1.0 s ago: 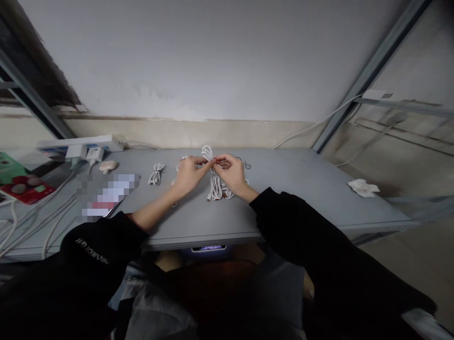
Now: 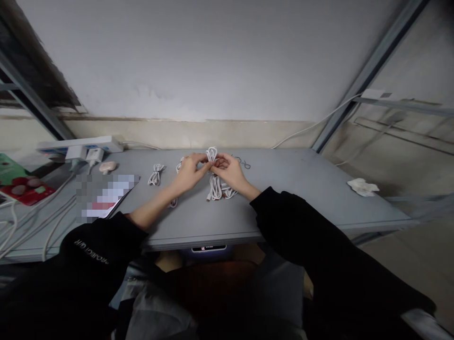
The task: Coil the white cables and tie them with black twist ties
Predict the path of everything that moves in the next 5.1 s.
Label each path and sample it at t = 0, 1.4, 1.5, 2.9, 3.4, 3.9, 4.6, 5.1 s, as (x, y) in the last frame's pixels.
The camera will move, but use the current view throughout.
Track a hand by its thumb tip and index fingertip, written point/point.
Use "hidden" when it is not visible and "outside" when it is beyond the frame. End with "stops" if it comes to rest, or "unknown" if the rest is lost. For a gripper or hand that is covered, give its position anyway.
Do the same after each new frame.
coiled white cable: (211, 161) (190, 172) (189, 173) (192, 190) (193, 195) stops
coiled white cable: (214, 189) (214, 189) (214, 189) (214, 189) (214, 188) (215, 167) (210, 162) (210, 163)
left hand: (213, 162)/(211, 167) (193, 158)/(194, 162) (193, 161)/(192, 166) (196, 174)/(193, 176) (206, 162)/(206, 160) (221, 179)/(219, 155) (214, 168)/(212, 152) (209, 168)/(213, 156)
right hand: (207, 165)/(212, 159) (217, 156)/(213, 165) (218, 156)/(214, 165) (206, 178)/(215, 180) (213, 174)/(213, 173) (219, 155)/(216, 152) (217, 166)/(214, 157) (220, 161)/(209, 154)

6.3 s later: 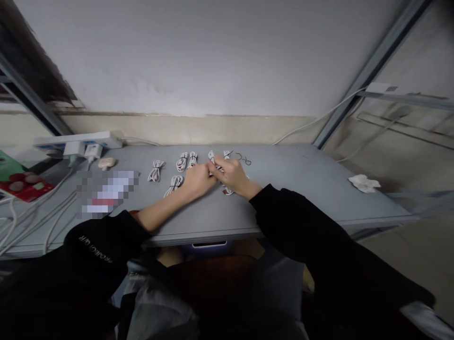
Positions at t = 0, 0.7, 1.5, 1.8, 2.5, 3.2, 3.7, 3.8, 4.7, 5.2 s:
coiled white cable: (215, 170) (214, 160) (212, 159) (215, 162) (208, 158) (206, 158) (201, 155) (199, 154) (200, 154) (217, 161)
black twist tie: (247, 161) (244, 153) (231, 153) (225, 160) (221, 161) (215, 164) (215, 162) stops
left hand: (216, 173)/(213, 177) (218, 164)/(216, 170) (220, 164)/(219, 161) (222, 167)/(225, 168) (218, 160)/(216, 168) (211, 160)/(209, 169) (208, 156)/(207, 165) (207, 155)/(206, 162) (209, 153)/(205, 158) (219, 165)/(223, 165)
right hand: (207, 165)/(211, 169) (244, 154)/(241, 151) (229, 152)/(229, 152) (225, 160)/(223, 161) (223, 160)/(225, 161) (216, 167)/(213, 169) (219, 164)/(215, 166) (220, 163)/(216, 165) (224, 159)/(221, 162) (220, 162)/(217, 164)

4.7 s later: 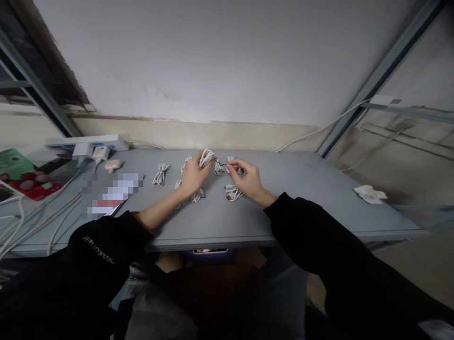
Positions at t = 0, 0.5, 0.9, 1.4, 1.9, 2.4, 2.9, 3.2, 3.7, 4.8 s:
coiled white cable: (206, 159) (221, 166) (222, 162) (221, 158) (223, 166) (226, 171) (223, 172) (222, 171) (228, 171) (223, 160)
black twist tie: (225, 164) (223, 166) (222, 167) (216, 160) (222, 163) hidden hidden hidden hidden (224, 162)
left hand: (214, 158)/(210, 163) (224, 170)/(227, 171) (223, 162)/(221, 173) (223, 159)/(219, 174) (227, 169)/(230, 168) (223, 172)/(230, 166) (228, 174)/(230, 174) (228, 175)/(224, 164) (230, 175)/(228, 168) (226, 161)/(223, 167)
right hand: (229, 165)/(226, 167) (226, 168)/(222, 169) (225, 167)/(228, 165) (222, 168)/(226, 170) (225, 171)/(224, 168) (219, 174)/(223, 168) (222, 166)/(226, 171) (226, 163)/(228, 168) stops

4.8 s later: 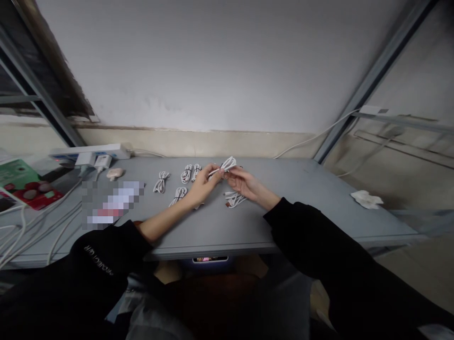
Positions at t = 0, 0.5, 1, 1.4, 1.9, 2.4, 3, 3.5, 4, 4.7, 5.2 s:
coiled white cable: (223, 168) (220, 172) (220, 173) (219, 173) (220, 173) (220, 173) (221, 173) (221, 174) (219, 174) (215, 174) (216, 177)
right hand: (227, 170)/(226, 171) (221, 176)/(222, 174) (223, 174)/(225, 174) (230, 166)/(227, 174) (226, 172)/(232, 180) (222, 174)/(223, 177) (223, 173)/(221, 178) (223, 173)/(226, 182) (219, 175)/(225, 186) (224, 182)/(219, 175) (221, 179)/(221, 179)

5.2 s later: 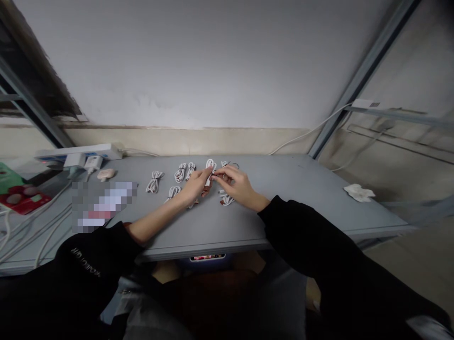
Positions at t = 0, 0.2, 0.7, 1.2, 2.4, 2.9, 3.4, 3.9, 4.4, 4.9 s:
coiled white cable: (209, 175) (210, 172) (214, 170) (218, 173) (218, 172) (213, 170) (211, 178) (209, 181) (204, 181) (206, 192)
black twist tie: (213, 175) (213, 173) (214, 173) hidden hidden (218, 171) (214, 172) (213, 174) (205, 180) (207, 192)
left hand: (216, 163)/(211, 179) (215, 165)/(211, 179) (215, 174)/(212, 177) (212, 174)/(211, 175) (218, 175)/(211, 173) (216, 174)/(211, 183) (215, 163)/(218, 180) (214, 166)/(218, 180) (209, 168)/(208, 176) (213, 180)/(202, 188)
right hand: (213, 177)/(214, 177) (213, 174)/(216, 180) (212, 179)/(217, 175) (220, 169)/(217, 174) (218, 172)/(219, 171) (217, 173)/(217, 171) (218, 171)/(216, 172) (221, 174)/(211, 175) (222, 170)/(218, 170) (221, 174)/(221, 178)

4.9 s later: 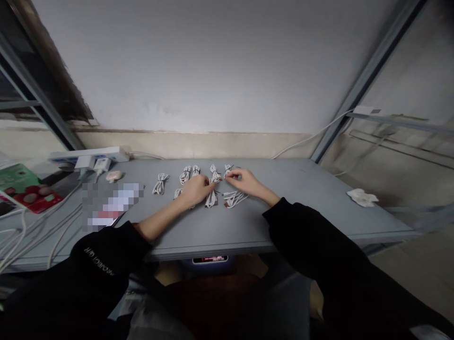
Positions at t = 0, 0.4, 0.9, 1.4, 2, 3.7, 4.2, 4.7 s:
coiled white cable: (234, 198) (234, 198) (234, 198) (234, 199) (228, 187) (223, 181) (215, 184) (208, 171)
left hand: (218, 183)/(207, 190) (219, 184)/(210, 195) (215, 184)/(212, 185) (217, 178)/(215, 183) (228, 195)/(230, 181) (221, 186)/(220, 190) (219, 183)/(219, 186) (217, 175)/(213, 172)
right hand: (225, 177)/(226, 181) (222, 180)/(230, 190) (223, 181)/(235, 195) (223, 180)/(235, 196) (230, 166)/(227, 185) (218, 174)/(218, 179) (205, 185)/(198, 173) (240, 173)/(240, 173)

